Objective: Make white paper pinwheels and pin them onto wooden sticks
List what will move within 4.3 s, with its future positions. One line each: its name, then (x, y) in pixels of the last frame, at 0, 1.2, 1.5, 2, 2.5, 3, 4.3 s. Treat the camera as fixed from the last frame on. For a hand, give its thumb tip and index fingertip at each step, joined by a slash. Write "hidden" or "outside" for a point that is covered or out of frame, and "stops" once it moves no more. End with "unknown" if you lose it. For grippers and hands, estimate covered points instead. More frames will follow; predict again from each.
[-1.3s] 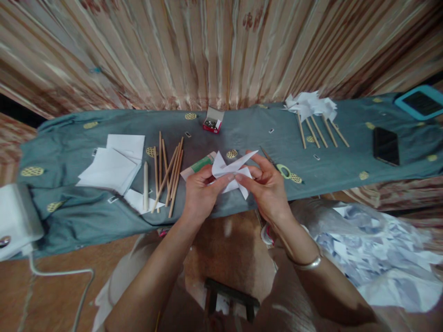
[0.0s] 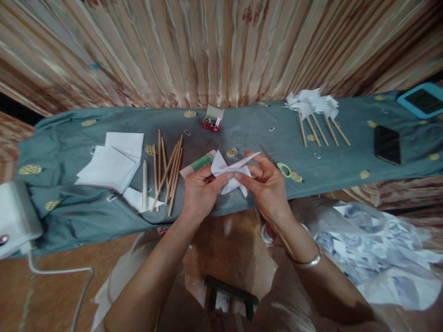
white paper pinwheel: (233, 172) (231, 170) (227, 172) (221, 173) (223, 168) (234, 168) (236, 209)
wooden stick: (164, 178) (164, 178) (164, 178) (164, 178) (164, 178) (162, 177) (224, 221)
left hand: (237, 175)/(230, 174) (235, 177)/(229, 171) (233, 180)/(226, 172) (226, 182)/(222, 173) (204, 167)/(205, 163) (165, 173)/(168, 171) (228, 223)/(228, 225)
right hand: (235, 174)/(244, 156) (232, 175)/(237, 162) (230, 177)/(234, 164) (223, 178)/(228, 165) (227, 173)/(232, 161) (239, 170)/(242, 159) (243, 211)/(241, 200)

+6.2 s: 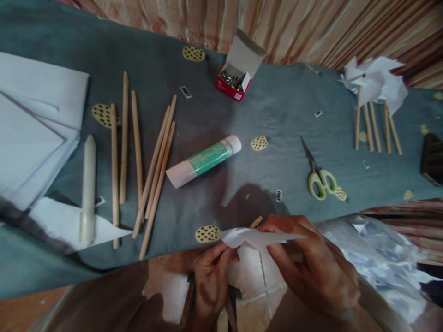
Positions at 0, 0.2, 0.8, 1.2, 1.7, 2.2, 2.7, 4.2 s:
white paper pinwheel: (255, 238) (255, 237) (253, 217) (248, 211) (247, 202) (247, 199) (247, 199) (330, 173)
wooden stick: (234, 247) (235, 247) (234, 254) (244, 289) (255, 323) (258, 329) (260, 326) (329, 283)
left hand: (233, 245)/(237, 253) (233, 246)/(237, 258) (241, 251)/(248, 258) (250, 257)/(246, 244) (261, 278)/(247, 251) (263, 281)/(248, 252) (265, 295)/(246, 261) (326, 249)/(286, 226)
right hand: (270, 240)/(272, 219) (270, 237)/(272, 215) (261, 218)/(259, 199) (255, 213)/(252, 199) (250, 205)/(249, 192) (247, 204)/(247, 190) (247, 205)/(247, 190) (353, 177)/(338, 152)

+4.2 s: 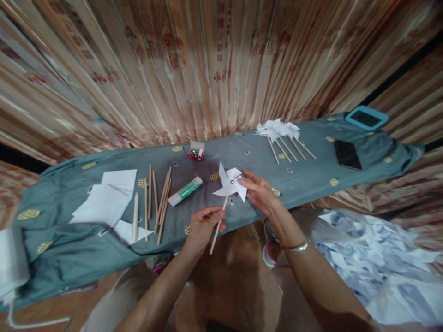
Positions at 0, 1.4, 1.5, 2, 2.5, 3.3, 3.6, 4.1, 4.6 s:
white paper pinwheel: (231, 183) (229, 183) (229, 183) (229, 182) (227, 180) (222, 178) stops
right hand: (238, 181)/(243, 173) (237, 185)/(239, 182) (236, 185)/(238, 182) (234, 187)/(235, 183) (240, 181)/(241, 185) (228, 192)/(227, 197) (225, 196)/(224, 201) (223, 197)/(223, 204) (225, 196)/(226, 201)

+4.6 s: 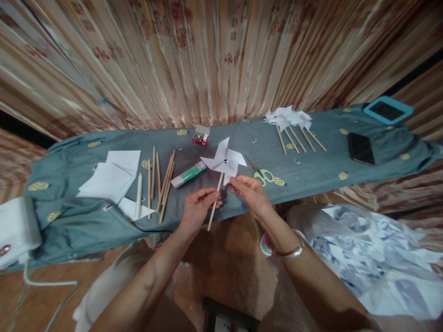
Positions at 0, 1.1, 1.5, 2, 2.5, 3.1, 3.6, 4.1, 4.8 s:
white paper pinwheel: (225, 161) (230, 165) (232, 168) (229, 164) (228, 163) (227, 162) (228, 162) (230, 163) (232, 168)
wooden stick: (217, 196) (219, 200) (220, 201) (219, 198) (219, 198) (219, 196) (220, 196) (220, 199) (221, 204)
right hand: (228, 179)/(229, 184) (253, 163)/(252, 169) (246, 167)/(246, 171) (241, 170)/(242, 174) (239, 173)/(240, 177) (235, 175)/(236, 178) (236, 175)/(237, 177) (239, 169)/(236, 173) (240, 173)/(240, 170)

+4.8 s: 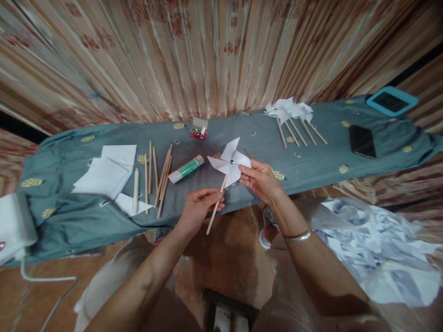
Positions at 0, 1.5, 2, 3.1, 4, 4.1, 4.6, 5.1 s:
white paper pinwheel: (230, 161) (228, 165) (228, 165) (222, 160) (222, 159) (222, 159) (222, 160) (233, 173)
wooden stick: (219, 198) (224, 204) (223, 205) (219, 198) (219, 198) (220, 198) (218, 201) (221, 214)
left hand: (227, 193)/(222, 193) (231, 199)/(223, 175) (232, 199)/(220, 173) (227, 193)/(209, 171) (227, 193)/(210, 170) (228, 193)/(211, 171) (226, 195)/(213, 173) (229, 208)/(222, 183)
right hand: (238, 167)/(238, 164) (235, 171)/(236, 167) (230, 173)/(231, 172) (233, 171)/(234, 177) (227, 175)/(229, 182) (226, 176)/(228, 183) (241, 163)/(239, 176) (249, 154)/(241, 163)

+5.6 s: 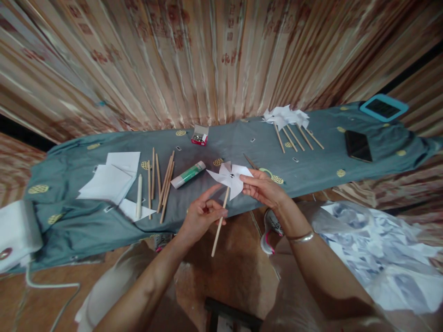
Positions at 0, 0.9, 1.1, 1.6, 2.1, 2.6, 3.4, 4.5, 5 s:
right hand: (238, 179)/(234, 174) (236, 180)/(233, 170) (233, 180)/(231, 170) (228, 180)/(228, 169) (241, 167)/(234, 168) (246, 163)/(245, 162) (240, 170)/(243, 173) (235, 173)/(238, 172) (231, 178)/(234, 177)

